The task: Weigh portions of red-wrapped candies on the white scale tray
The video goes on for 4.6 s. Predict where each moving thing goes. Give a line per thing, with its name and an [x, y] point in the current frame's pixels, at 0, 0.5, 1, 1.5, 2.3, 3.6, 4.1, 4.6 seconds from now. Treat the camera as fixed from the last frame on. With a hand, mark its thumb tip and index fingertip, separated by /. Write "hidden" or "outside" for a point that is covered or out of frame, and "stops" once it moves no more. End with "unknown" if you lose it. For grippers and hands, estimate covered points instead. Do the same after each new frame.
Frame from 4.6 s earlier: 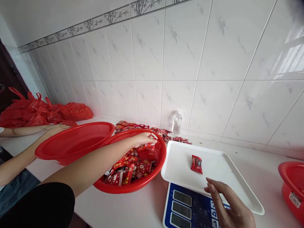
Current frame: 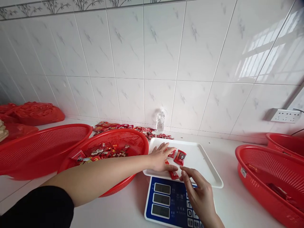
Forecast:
small red candy packet: [173, 174] [175, 166] stops
orange-red wrapped candy: [160, 154] [163, 164] stops
small red wrapped candy: hidden hidden hidden hidden hidden [158, 144] [161, 147] [164, 151]
left hand: [178, 171]/[176, 149] [174, 143]/[174, 144] [135, 166]/[135, 161] [138, 149]/[140, 145] [138, 171]/[141, 166] [158, 148]/[159, 141] [179, 160]/[174, 149] [174, 195]/[179, 194]
right hand: [184, 175]/[179, 171] [184, 173]/[179, 170] [184, 177]/[179, 174] [183, 177]/[179, 175] [182, 179]/[177, 175] [183, 176]/[178, 173] [185, 173]/[180, 171] [179, 171]/[174, 167]

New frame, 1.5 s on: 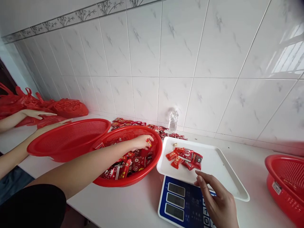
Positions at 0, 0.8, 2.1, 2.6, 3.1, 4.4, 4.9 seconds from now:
small red wrapped candy: hidden hidden [172, 141] [174, 145] [177, 149] stops
left hand: [152, 145]/[154, 141] [151, 165]/[154, 162] [172, 146]/[174, 139] [194, 160]/[189, 148] [191, 196]/[196, 196] [185, 199]/[190, 202] [184, 196]/[189, 198]
right hand: [201, 179]/[195, 176] [199, 180]/[194, 176] [200, 178]/[194, 174] [203, 175]/[196, 172] [196, 172]/[190, 167] [183, 144]/[184, 140] [196, 153]/[195, 149]

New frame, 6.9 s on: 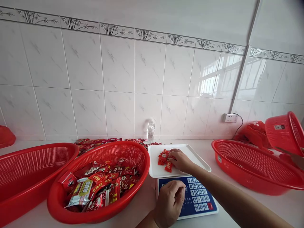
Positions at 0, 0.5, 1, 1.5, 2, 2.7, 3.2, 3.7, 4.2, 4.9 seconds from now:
red candy packet with dark print: hidden hidden hidden hidden hidden [189, 143] [232, 138] hidden hidden hidden
orange-red wrapped candy: [169, 167] [172, 169] [184, 164] [184, 164] [184, 164] [184, 164] [184, 164] [184, 164] [184, 164] [179, 165]
left hand: [183, 190]/[186, 191] [183, 189]/[186, 191] [183, 190]/[186, 192] [183, 190]/[187, 191] [184, 191]/[188, 192] [184, 190]/[188, 192] [185, 190]/[189, 191] [185, 191]/[189, 193] [186, 194]/[190, 196] [188, 195]/[190, 198]
right hand: [170, 158]/[167, 159] [167, 161]/[163, 159] [171, 153]/[168, 153] [166, 168]/[165, 156] [169, 157]/[167, 150] [191, 135]/[190, 137] [235, 133]/[234, 135] [199, 144]/[199, 140] [168, 151]/[168, 147] [153, 157]/[157, 158]

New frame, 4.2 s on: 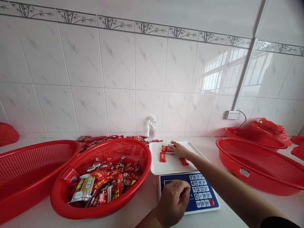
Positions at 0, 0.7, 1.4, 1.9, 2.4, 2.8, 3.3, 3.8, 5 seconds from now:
orange-red wrapped candy: [184, 161] [180, 163] [177, 164] [171, 149] [164, 147] [153, 150] [157, 155] [224, 141] hidden
small red wrapped candy: [164, 148] [164, 148] [164, 148] [164, 148] [164, 148] [153, 153] [157, 155] hidden hidden
left hand: [188, 190]/[192, 192] [189, 191]/[192, 194] [188, 191]/[192, 192] [189, 193]/[193, 194] [190, 194]/[192, 196] [188, 194]/[191, 196] [188, 193]/[191, 196] [189, 193]/[193, 195] [140, 173]/[140, 166]
right hand: [169, 148]/[170, 144] [155, 153]/[158, 154] [172, 156]/[172, 155] [168, 151]/[170, 149] [164, 150]/[164, 147] [155, 153]/[156, 150] [158, 157]/[158, 154] [220, 142]/[220, 141] [178, 220]/[170, 226]

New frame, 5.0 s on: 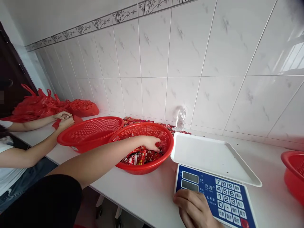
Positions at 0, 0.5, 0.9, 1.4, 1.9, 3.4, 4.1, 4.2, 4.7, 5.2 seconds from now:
flat red candy packet: hidden hidden [161, 135] [193, 146] stops
red and silver wrapped candies: hidden hidden hidden hidden hidden hidden hidden hidden [173, 132] [179, 143]
left hand: [160, 152]/[161, 146] [158, 157]/[161, 151] [160, 142]/[159, 140] [161, 143]/[155, 137] [161, 158]/[163, 152] [160, 150]/[161, 140] [161, 149]/[160, 148] [159, 146]/[159, 145] [178, 137]/[178, 131] [168, 136]/[167, 135]
right hand: [183, 203]/[174, 202] [208, 182]/[203, 181] [209, 180]/[204, 178] [208, 178]/[204, 177] [205, 178]/[201, 177] [203, 179]/[198, 178] [203, 177]/[198, 176] stops

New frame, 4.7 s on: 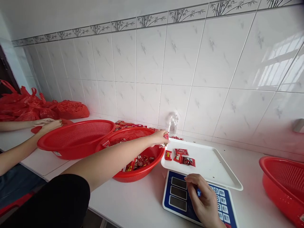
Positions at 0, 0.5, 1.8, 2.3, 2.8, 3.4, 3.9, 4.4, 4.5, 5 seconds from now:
flat red candy packet: [181, 152] [181, 152] [181, 152] [192, 155] stops
red and silver wrapped candies: [166, 138] [171, 150] hidden hidden [172, 159] [175, 161] hidden hidden hidden hidden
left hand: [169, 143]/[170, 138] [160, 142]/[160, 141] [188, 158]/[181, 145] [196, 159]/[191, 153] [191, 155]/[184, 144] [189, 161]/[191, 155] [196, 162]/[191, 151] [187, 164]/[195, 153] [186, 163]/[195, 153] [186, 150]/[194, 138]

